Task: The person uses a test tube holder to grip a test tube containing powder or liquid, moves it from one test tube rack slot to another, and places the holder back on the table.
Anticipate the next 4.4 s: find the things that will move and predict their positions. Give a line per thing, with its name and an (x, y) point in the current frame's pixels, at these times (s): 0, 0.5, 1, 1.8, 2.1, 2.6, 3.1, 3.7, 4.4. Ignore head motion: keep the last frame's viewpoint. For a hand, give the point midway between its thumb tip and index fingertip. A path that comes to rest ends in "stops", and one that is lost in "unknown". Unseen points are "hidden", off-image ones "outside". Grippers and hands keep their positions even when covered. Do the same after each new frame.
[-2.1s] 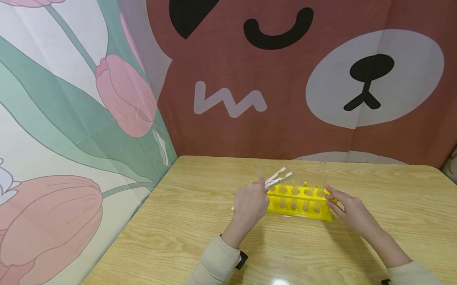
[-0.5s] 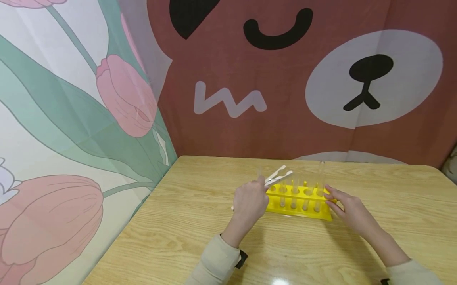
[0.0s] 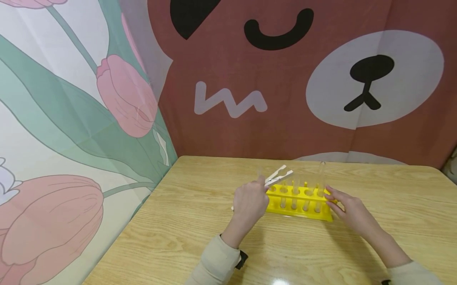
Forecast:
white test tube holder clamp: (269, 183) (269, 184) (269, 184) (269, 185) (268, 186) (268, 186) (268, 188) (268, 190) (270, 194)
left hand: (267, 188) (267, 190) (267, 191) (268, 188) (269, 188) (268, 191) (268, 193) (269, 198) (270, 200)

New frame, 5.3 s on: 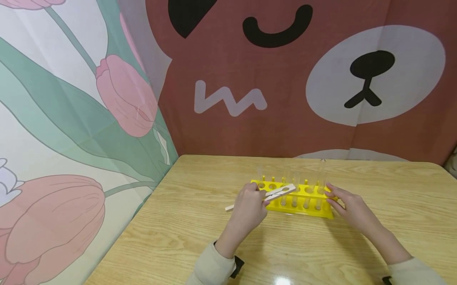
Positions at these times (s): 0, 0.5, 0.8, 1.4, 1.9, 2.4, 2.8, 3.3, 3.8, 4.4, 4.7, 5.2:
white test tube holder clamp: (268, 196) (266, 198) (265, 198) (264, 199) (264, 202) (263, 203) (262, 204) (262, 205) (260, 206) stops
left hand: (269, 200) (264, 206) (264, 206) (264, 206) (263, 209) (262, 210) (259, 212) (257, 213) stops

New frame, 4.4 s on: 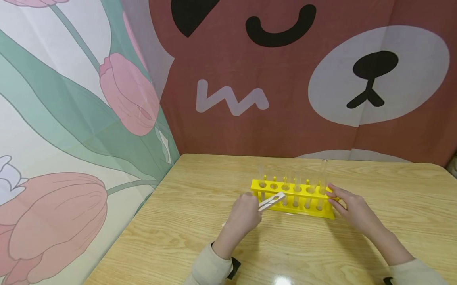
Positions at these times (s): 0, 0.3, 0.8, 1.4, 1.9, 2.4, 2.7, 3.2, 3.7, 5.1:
white test tube holder clamp: (261, 206) (261, 207) (260, 207) (260, 208) (260, 209) (260, 211) (260, 211) (259, 212) (259, 213) (258, 216)

